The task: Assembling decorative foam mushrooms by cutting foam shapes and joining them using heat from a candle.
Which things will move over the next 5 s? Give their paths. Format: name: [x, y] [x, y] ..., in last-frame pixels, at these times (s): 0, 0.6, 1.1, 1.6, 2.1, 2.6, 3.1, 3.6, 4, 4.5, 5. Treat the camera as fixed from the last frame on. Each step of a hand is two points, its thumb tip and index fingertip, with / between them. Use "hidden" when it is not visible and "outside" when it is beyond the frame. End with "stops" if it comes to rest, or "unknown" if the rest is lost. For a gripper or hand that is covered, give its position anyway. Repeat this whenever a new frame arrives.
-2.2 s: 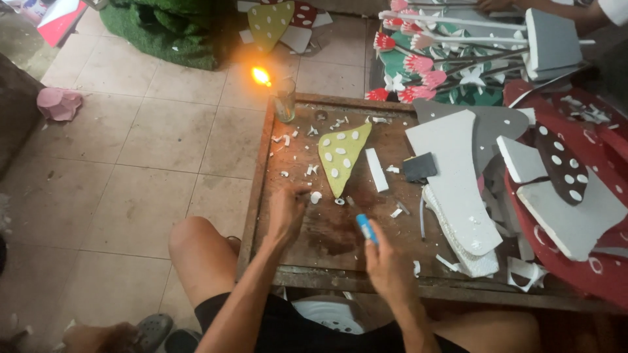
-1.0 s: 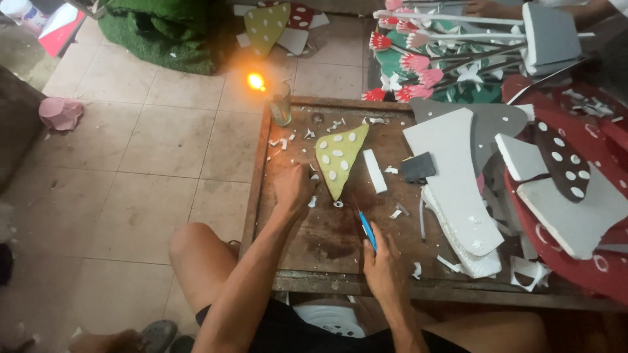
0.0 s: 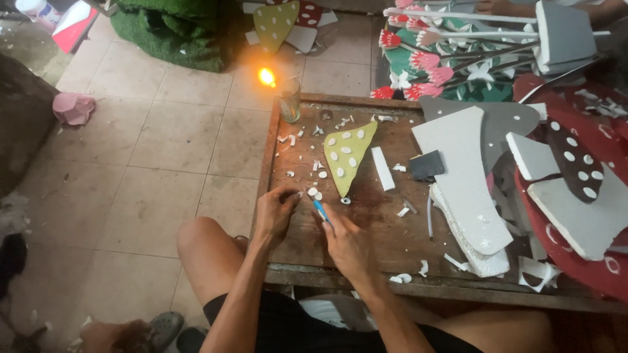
blue utility knife: [321, 211] [313, 206] [308, 204] [307, 203] [307, 203] [306, 203] [316, 220] [337, 220] [380, 234] stops
small white foam dot: [312, 191] [312, 191] [312, 191] [312, 191] [312, 191] [312, 191] [312, 191] [312, 191] [313, 194] [315, 196] [379, 174]
left hand: [298, 199]/[299, 194] [300, 196]/[300, 193] [299, 195]/[299, 193] [299, 194]/[298, 191] [299, 192]/[297, 189] [298, 192]/[297, 189] [294, 190]/[294, 187] [291, 189]/[291, 187] [291, 189]/[288, 188] [293, 190]/[290, 191] [314, 190]/[313, 185]
right hand: [323, 223]/[320, 204] [321, 222]/[315, 205] [315, 221]/[312, 203] [312, 220]/[312, 202] [310, 219]/[312, 201] [310, 219]/[312, 202] [322, 237]/[323, 217] [351, 214]/[351, 208] [310, 191]/[317, 190] [314, 202]/[319, 199] [377, 178]/[381, 174]

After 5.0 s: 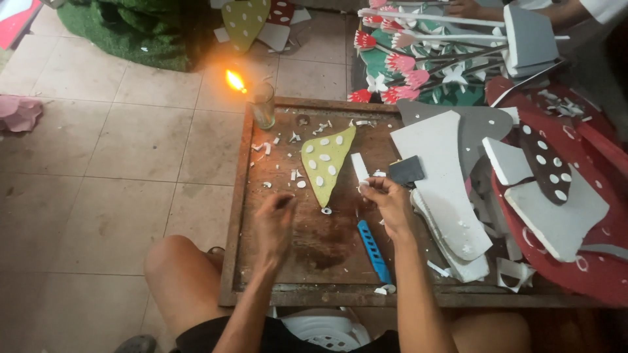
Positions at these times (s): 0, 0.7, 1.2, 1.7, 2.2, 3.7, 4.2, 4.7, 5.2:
translucent glue stick: [412, 228] [412, 228] [412, 228] [412, 228] [412, 228] [415, 211] [396, 155] [286, 79] [281, 82]
small white foam dot: [363, 184] [339, 144] [343, 146] [339, 189] [333, 195] [289, 194] [286, 191] stops
left hand: [298, 203]/[296, 198] [309, 198]/[314, 191] [313, 192]/[318, 194] [295, 216]/[291, 216] [332, 208]/[335, 197] [290, 194]/[287, 194] stops
right hand: [361, 187]/[365, 182] [340, 150]/[343, 141] [341, 155]/[343, 147] [340, 193]/[340, 181] [337, 194]/[335, 182] [414, 220]/[419, 217] [403, 150]/[407, 156] [275, 77]/[288, 76] [274, 80]/[284, 82]

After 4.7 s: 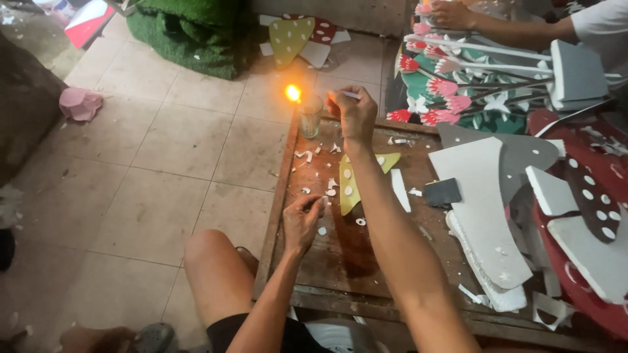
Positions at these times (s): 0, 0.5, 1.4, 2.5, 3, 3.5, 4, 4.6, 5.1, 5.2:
translucent glue stick: [347, 94] [344, 97] [345, 97] [343, 101] [369, 133] [384, 204] [341, 203] stops
right hand: [329, 91]/[340, 92] [328, 94]/[336, 97] [327, 96]/[337, 94] [326, 98]/[334, 100] [386, 143]/[385, 146] [394, 219]/[386, 208] [349, 203]/[350, 206] [340, 203]/[344, 202] stops

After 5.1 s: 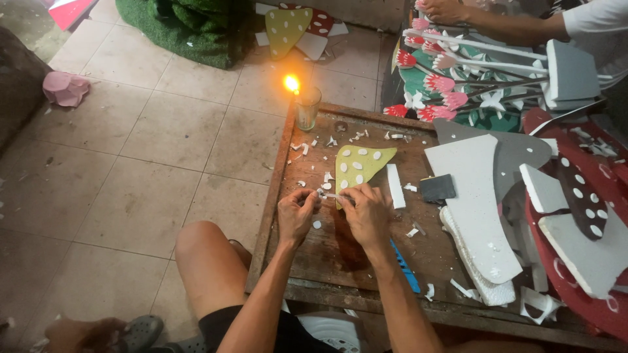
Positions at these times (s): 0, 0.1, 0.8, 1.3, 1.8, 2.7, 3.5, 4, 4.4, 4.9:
translucent glue stick: [332, 196] [331, 196] [330, 197] hidden hidden [438, 247] stops
small white foam dot: [320, 193] [320, 193] [320, 192] [320, 189] [343, 184] [383, 175] [370, 174] stops
left hand: [316, 193]/[319, 196] [315, 193]/[319, 196] [317, 193]/[319, 196] [315, 191]/[318, 194] [354, 199]/[351, 204] [316, 196]/[316, 192] stops
right hand: [338, 199]/[341, 197] [339, 197]/[342, 196] [338, 191]/[345, 206] [353, 182]/[363, 193] [401, 219]/[404, 214] [385, 175]/[387, 174] [372, 178]/[378, 178] [408, 151]/[403, 157] [439, 202]/[435, 236] [387, 220]/[386, 216]

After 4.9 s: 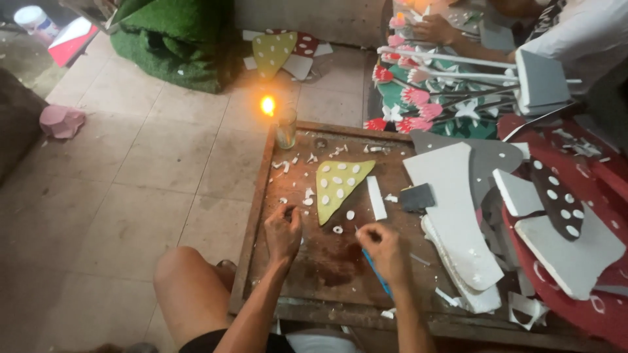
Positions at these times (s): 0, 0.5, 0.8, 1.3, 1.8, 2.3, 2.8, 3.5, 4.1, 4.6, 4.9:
blue utility knife: [376, 272] [376, 272] [376, 272] [376, 272] [376, 272] [376, 272] [376, 272] [369, 259] [398, 236] [384, 255] [386, 258]
yellow-green spotted foam mushroom cap: [339, 184] [339, 184] [333, 185] [344, 156] [355, 161] [317, 189] stops
small white foam dot: [350, 181] [350, 181] [349, 183] [360, 162] [371, 169] [329, 194] stops
small white foam dot: [298, 241] [298, 241] [298, 241] [298, 241] [298, 241] [298, 241] [311, 233] [327, 222] [333, 220] [328, 226] hidden
left hand: [294, 210]/[296, 209] [295, 212]/[297, 211] [295, 211]/[297, 211] [296, 201]/[293, 199] [298, 199]/[293, 193] [284, 221]/[284, 218] [327, 226]/[324, 219] [328, 223]/[328, 215] [332, 220]/[331, 218] [328, 232]/[332, 226] [334, 239]/[337, 236]
right hand: [365, 229]/[365, 225] [371, 188]/[361, 156] [364, 187]/[357, 159] [370, 173]/[379, 149] [381, 182]/[391, 156] [346, 200]/[350, 172] [538, 73]/[595, 40] [366, 269]/[377, 255] [398, 241]/[397, 242] [372, 260]/[375, 264] [372, 267]/[378, 273]

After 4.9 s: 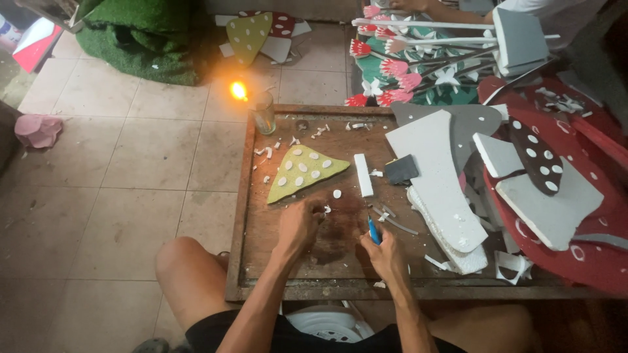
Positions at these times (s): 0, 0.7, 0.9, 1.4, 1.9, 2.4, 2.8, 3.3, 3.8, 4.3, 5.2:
blue utility knife: [374, 230] [373, 229] [369, 228] [361, 229] [360, 229] [362, 228] [365, 220] [380, 241] stops
yellow-green spotted foam mushroom cap: [303, 171] [303, 171] [303, 171] [303, 171] [303, 171] [306, 172] [306, 158] [322, 149] [332, 155] stops
small white foam dot: [315, 175] [315, 175] [315, 175] [315, 175] [315, 175] [317, 176] [316, 162] [332, 151] [344, 159] stops
wide white foam mushroom stem piece: [549, 210] [549, 210] [549, 210] [549, 210] [549, 210] [549, 210] [549, 210] [549, 210] [549, 210] [572, 208] outside
left hand: [321, 217]/[324, 214] [324, 227]/[327, 223] [316, 222]/[319, 221] [324, 228]/[328, 225] [323, 227]/[324, 225] [292, 204]/[275, 181] [288, 198]/[273, 179] [312, 187]/[298, 172] [316, 186]/[299, 158] [301, 210]/[290, 193] [294, 208]/[288, 194]
right hand: [361, 241]/[368, 245] [359, 230]/[359, 250] [354, 232]/[352, 239] [346, 233]/[350, 253] [351, 235]/[353, 233] [349, 236]/[361, 232] [373, 231]/[374, 226] [436, 222]/[449, 206] [474, 199]/[495, 189] [506, 167]/[517, 158] outside

